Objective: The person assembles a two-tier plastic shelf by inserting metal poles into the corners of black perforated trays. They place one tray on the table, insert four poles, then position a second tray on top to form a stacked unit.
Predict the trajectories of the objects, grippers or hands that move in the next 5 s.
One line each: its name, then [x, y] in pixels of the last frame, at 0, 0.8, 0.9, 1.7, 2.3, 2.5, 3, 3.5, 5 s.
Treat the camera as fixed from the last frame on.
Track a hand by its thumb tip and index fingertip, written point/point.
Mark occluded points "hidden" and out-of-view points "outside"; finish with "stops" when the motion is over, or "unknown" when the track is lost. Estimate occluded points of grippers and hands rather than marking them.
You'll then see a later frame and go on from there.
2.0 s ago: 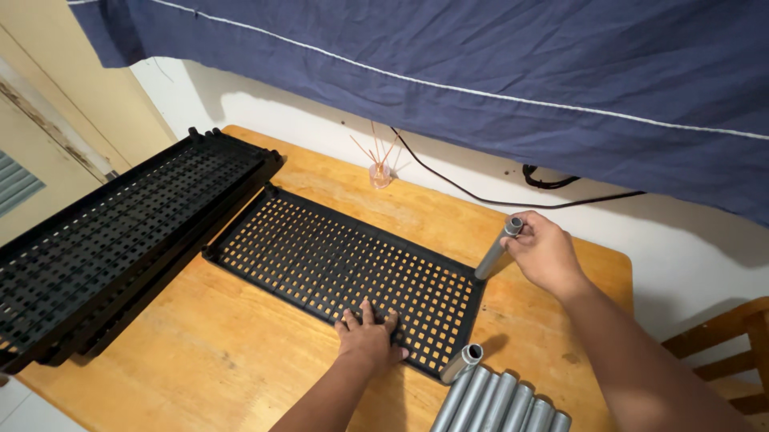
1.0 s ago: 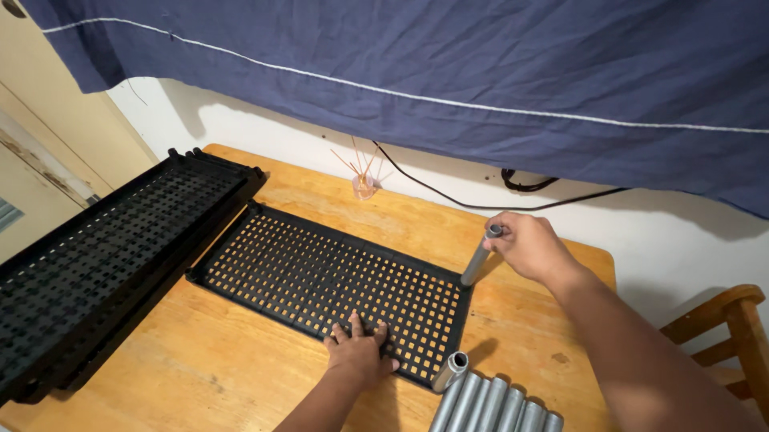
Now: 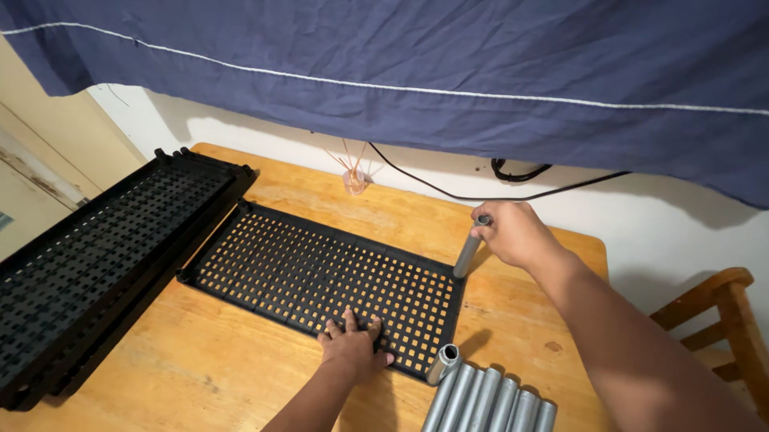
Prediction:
right hand: [476, 228]/[474, 215] [471, 234]/[473, 216] [472, 233]/[474, 221] [464, 235]/[481, 217] [461, 231]/[477, 222] [458, 227]/[485, 226] [473, 234]/[470, 220] [458, 226]/[486, 223] [470, 226]/[488, 228]

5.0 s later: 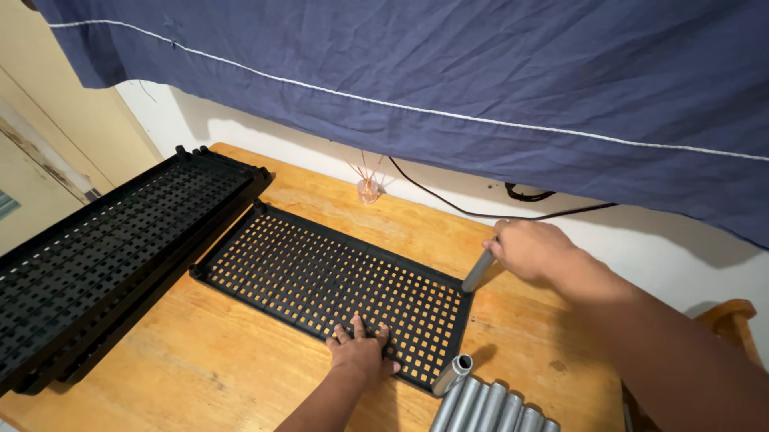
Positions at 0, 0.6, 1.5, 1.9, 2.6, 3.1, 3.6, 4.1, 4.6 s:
left hand: [398, 368]/[386, 325] [397, 370]/[385, 326] [396, 370]/[385, 326] [401, 386]/[384, 327] stops

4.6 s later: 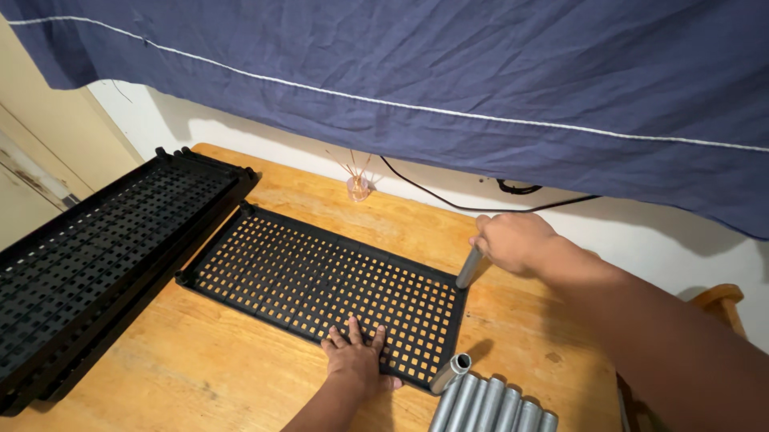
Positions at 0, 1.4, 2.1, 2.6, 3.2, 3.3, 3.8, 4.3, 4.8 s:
right hand: [473, 240]/[490, 238] [467, 231]/[489, 243] [467, 236]/[492, 240] [468, 235]/[495, 237] [476, 224]/[490, 241] [474, 223]/[488, 239] [470, 237]/[491, 246] [470, 239]/[495, 231] [469, 229]/[492, 240]

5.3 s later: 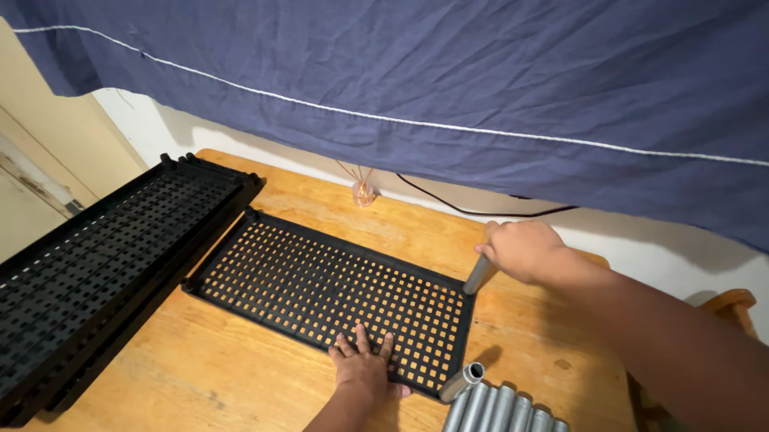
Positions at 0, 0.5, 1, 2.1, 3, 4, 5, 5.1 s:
left hand: [411, 397]/[391, 334] [412, 395]/[391, 333] [411, 395]/[392, 332] [410, 397]/[390, 336] [394, 381]/[390, 333] outside/[423, 412] outside outside
right hand: [476, 248]/[498, 239] [475, 235]/[497, 248] [484, 237]/[502, 250] [478, 240]/[495, 255] [568, 379]/[590, 394] outside outside outside

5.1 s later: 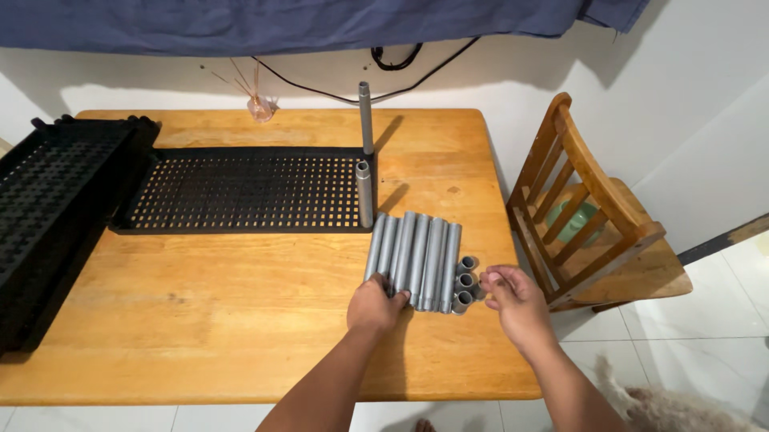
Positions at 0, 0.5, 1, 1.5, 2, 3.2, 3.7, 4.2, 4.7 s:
gray metal pole: [375, 250] [374, 254] [381, 192] [298, 113] [69, 116] [64, 163] [71, 186] [100, 205] [100, 210]
left hand: [406, 294]/[386, 288] [399, 294]/[387, 293] [392, 257]/[392, 249] [236, 149]/[231, 138] outside outside/[14, 222] [156, 244]/[141, 236] [200, 251]/[193, 232] [192, 249]/[194, 234]
right hand: [493, 276]/[487, 271] [481, 276]/[475, 273] [401, 238]/[397, 220] [319, 156]/[311, 129] [55, 75]/[31, 25] outside outside [36, 179]/[26, 169] [34, 187]/[27, 176]

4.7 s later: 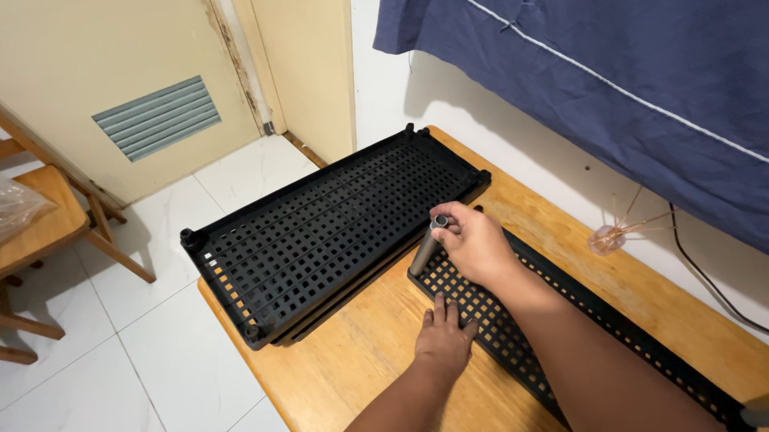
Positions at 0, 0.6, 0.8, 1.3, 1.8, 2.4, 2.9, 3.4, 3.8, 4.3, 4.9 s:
right hand: [435, 231]/[433, 214] [430, 234]/[433, 215] [427, 233]/[445, 227] [414, 231]/[445, 225] [414, 223]/[442, 235] [419, 222]/[441, 227] [415, 220]/[445, 219] [423, 216]/[445, 239] [415, 222]/[444, 221] [415, 217]/[438, 239] [419, 220]/[440, 226]

